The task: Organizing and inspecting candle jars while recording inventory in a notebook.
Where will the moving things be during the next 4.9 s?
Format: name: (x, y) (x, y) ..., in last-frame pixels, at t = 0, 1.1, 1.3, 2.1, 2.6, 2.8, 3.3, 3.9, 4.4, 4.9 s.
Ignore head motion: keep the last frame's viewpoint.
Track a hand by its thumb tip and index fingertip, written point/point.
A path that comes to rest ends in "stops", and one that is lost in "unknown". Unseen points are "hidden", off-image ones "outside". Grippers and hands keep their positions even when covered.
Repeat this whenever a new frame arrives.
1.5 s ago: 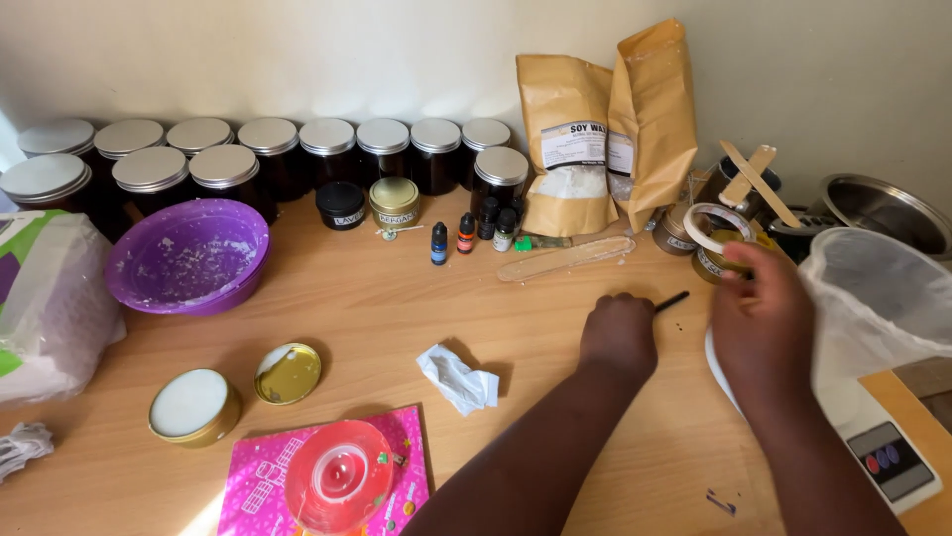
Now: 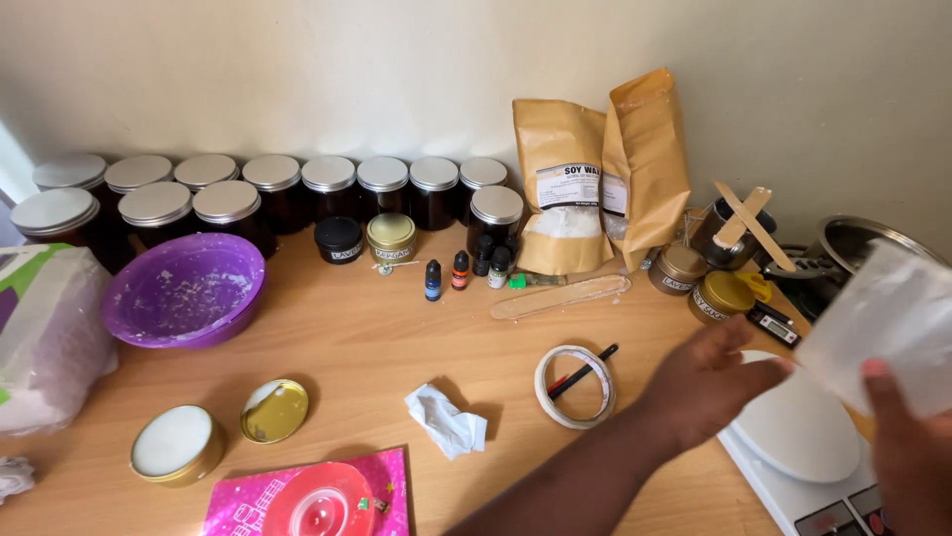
white digital kitchen scale: (803, 465) (777, 522) (703, 453) stops
clear plastic measuring jug: (885, 328) (787, 370) (787, 370) (787, 370) (787, 370) (787, 370) (787, 370) (787, 370) (787, 370) hidden
rose-gold candle tin: (677, 268) (677, 268) (677, 268) (671, 259) (670, 256) (670, 257) (654, 264) (530, 293) (406, 304) (319, 313)
left hand: (783, 361)/(743, 323) (747, 455)/(709, 395) (649, 361)/(645, 333) (549, 316)/(561, 305) (572, 319)/(583, 308) (588, 324)/(600, 315) (592, 304)/(611, 314) (465, 288)/(528, 292) (331, 296)/(424, 275) (260, 300)/(357, 286)
right hand: (857, 378)/(910, 349) (848, 446)/(867, 419) unknown

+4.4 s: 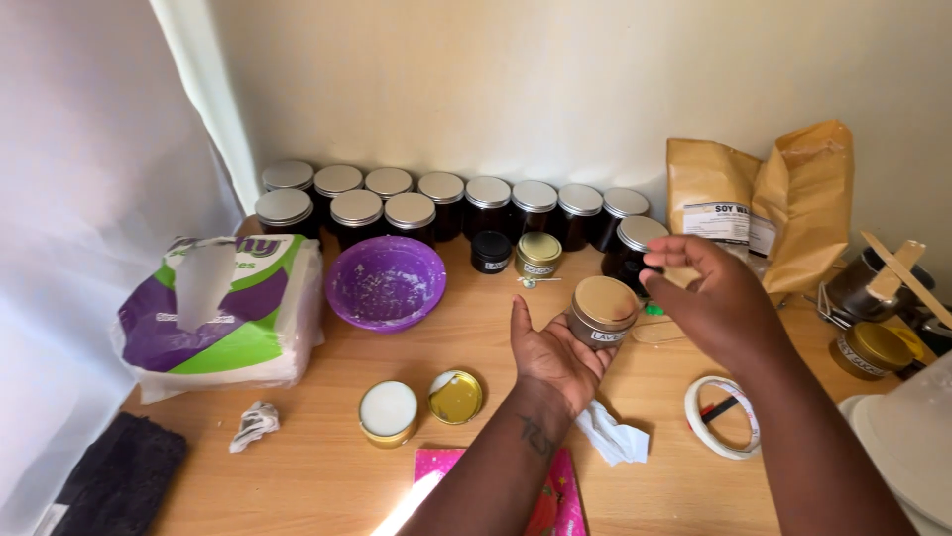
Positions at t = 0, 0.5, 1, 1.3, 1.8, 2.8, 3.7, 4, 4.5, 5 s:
rose-gold candle tin: (601, 311) (538, 310) (486, 252) (469, 223) (465, 223) (435, 271) (416, 251) (416, 251) (416, 251) (430, 257)
black candle tin: (489, 252) (489, 252) (489, 252) (489, 252) (489, 252) (489, 252) (489, 252) (489, 252) (501, 251) (512, 248)
pale gold candle tin: (538, 255) (538, 255) (538, 255) (538, 255) (538, 255) (538, 255) (525, 247) (541, 251) (556, 247) (556, 247)
left hand: (517, 297)/(595, 288) (454, 294)/(536, 291) (466, 307)/(509, 314) (480, 322)/(512, 328) (488, 333)/(514, 338) (389, 321)/(393, 312) (369, 310)/(373, 305) (361, 307)/(367, 302) (358, 306)/(366, 301) (352, 303)/(363, 298)
right hand: (639, 282)/(642, 253) (548, 346)/(524, 268) (498, 284)/(499, 231) (478, 251)/(485, 204) (475, 250)/(483, 208) (443, 310)/(448, 261) (488, 257)/(500, 226) (513, 253)/(527, 228) (512, 246)/(526, 227) (476, 236)/(492, 222)

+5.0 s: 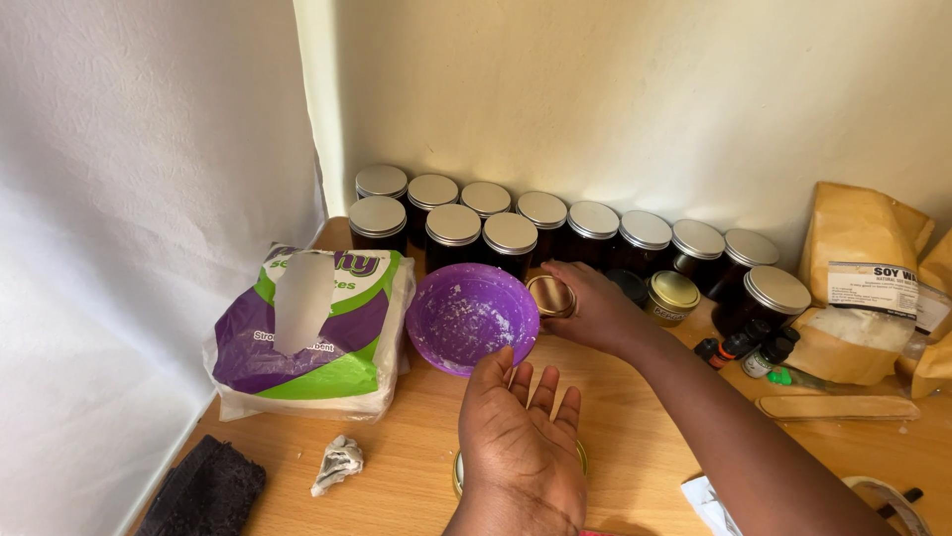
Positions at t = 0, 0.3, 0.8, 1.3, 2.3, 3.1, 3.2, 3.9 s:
rose-gold candle tin: (549, 301) (552, 290) (563, 283) stops
left hand: (479, 360)/(483, 349) (479, 356)/(482, 345) (475, 353)/(481, 342) (466, 350)/(476, 337) (504, 355)/(509, 347) (473, 339)/(472, 333) (471, 339)/(470, 333) (482, 336)/(473, 332)
right hand: (588, 276)/(608, 261) (592, 270)/(610, 259) (650, 259)/(665, 252) (672, 320)/(682, 316) (880, 368)/(889, 370) (690, 255)/(691, 261) (682, 256)/(683, 263) (682, 256)/(687, 270)

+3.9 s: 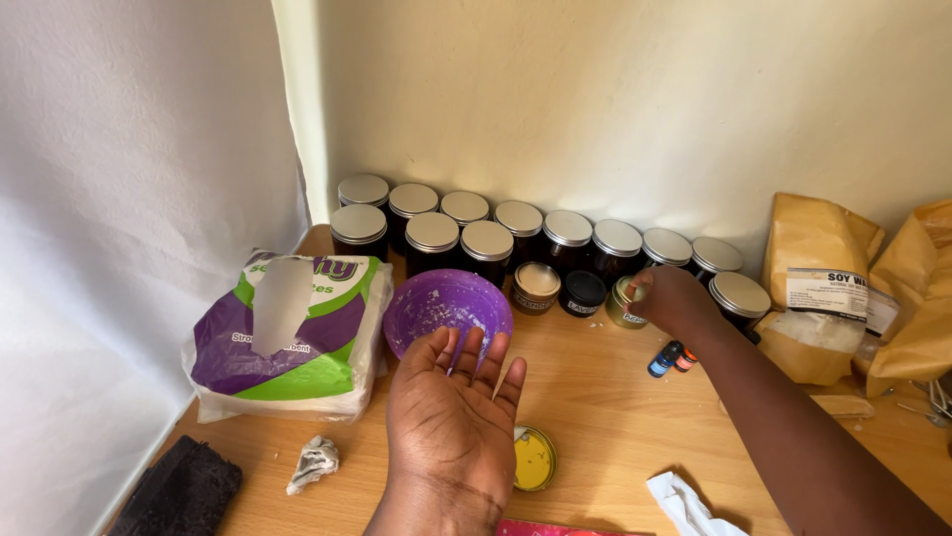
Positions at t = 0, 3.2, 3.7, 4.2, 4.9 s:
dark gold candle tin: hidden hidden hidden (913, 402) (769, 315)
left hand: (451, 333)/(444, 330) (487, 334)/(494, 332) (493, 330)/(496, 329) (485, 325)/(492, 319) (463, 321)/(473, 320)

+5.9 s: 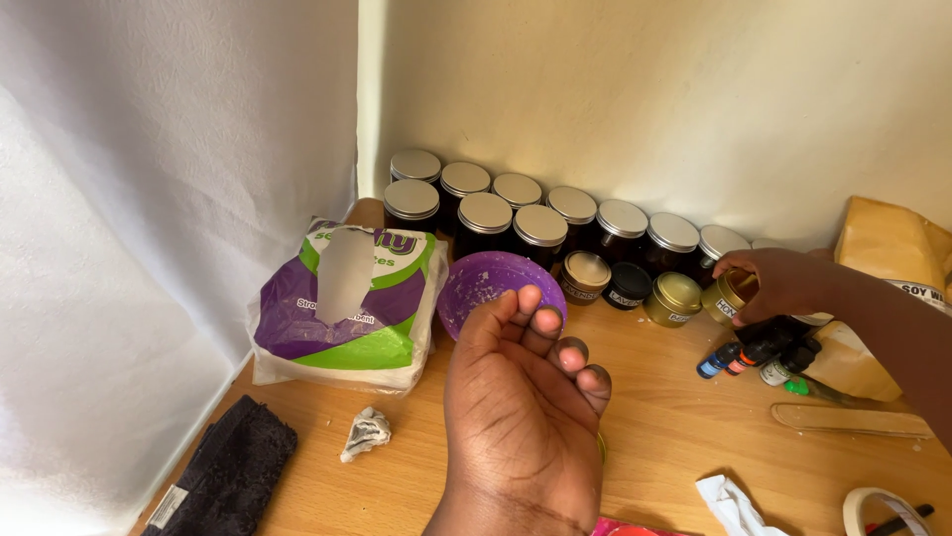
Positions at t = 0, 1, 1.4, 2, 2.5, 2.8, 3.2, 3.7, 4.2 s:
dark gold candle tin: (729, 298) (721, 316) (715, 317) (717, 311) (730, 313) stops
white tissue: (733, 508) (733, 508) (733, 508) (733, 508) (733, 508) (739, 515) (714, 294) (704, 297) (754, 271)
left hand: (513, 299)/(527, 295) (515, 294)/(529, 292) (513, 292)/(526, 290) (505, 285)/(521, 287) (504, 283)/(521, 284) (574, 310)/(588, 308) (644, 307)/(656, 311) (631, 302)/(662, 294) (627, 307)/(651, 317)
right hand: (736, 325)/(717, 280) (726, 343)/(713, 310) (715, 347)/(705, 317) (724, 351)/(717, 326) (750, 425)/(744, 396) (738, 497)/(727, 482) (722, 274)/(719, 271) (698, 289)/(688, 284) (758, 267)/(761, 248)

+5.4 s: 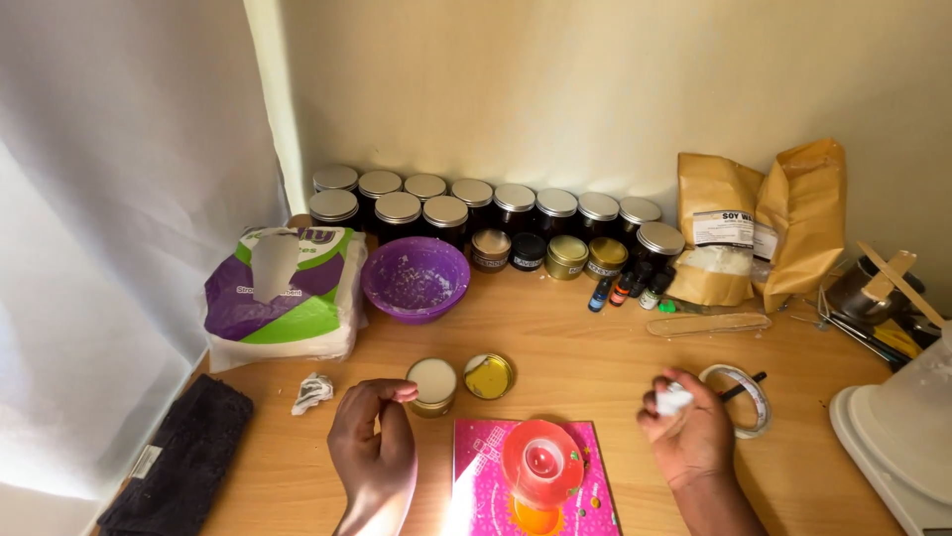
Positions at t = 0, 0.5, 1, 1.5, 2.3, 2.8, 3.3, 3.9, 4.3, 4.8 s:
white tape roll: (733, 400) (733, 400) (733, 400) (733, 400) (733, 400) (733, 400) (733, 400) (731, 399) (664, 208) (636, 218)
black pen with red cap: (736, 389) (736, 389) (736, 389) (736, 389) (736, 389) (736, 389) (736, 389) (736, 389) (736, 389) (722, 411)
round red plastic lid: (541, 460) (541, 460) (541, 460) (541, 460) (521, 448) (676, 227) (654, 234) stops
white tissue: (672, 398) (625, 400) (642, 388) (626, 377) (527, 377) (663, 211) (603, 205) (526, 417) (498, 383) (480, 369)
left hand: (384, 411)/(413, 399) (397, 422)/(426, 411) (387, 411)/(412, 391) (455, 423)/(475, 407) (516, 439)/(538, 408) (485, 436)/(511, 418) unknown
right hand: (685, 374)/(673, 377) (619, 402)/(611, 381) (646, 371)/(601, 399) (620, 387)/(608, 389) (537, 491)/(528, 397) (656, 240)/(683, 226) (652, 256)/(649, 250) (731, 427)/(720, 420) (698, 233)/(662, 221) (735, 431)/(726, 422)

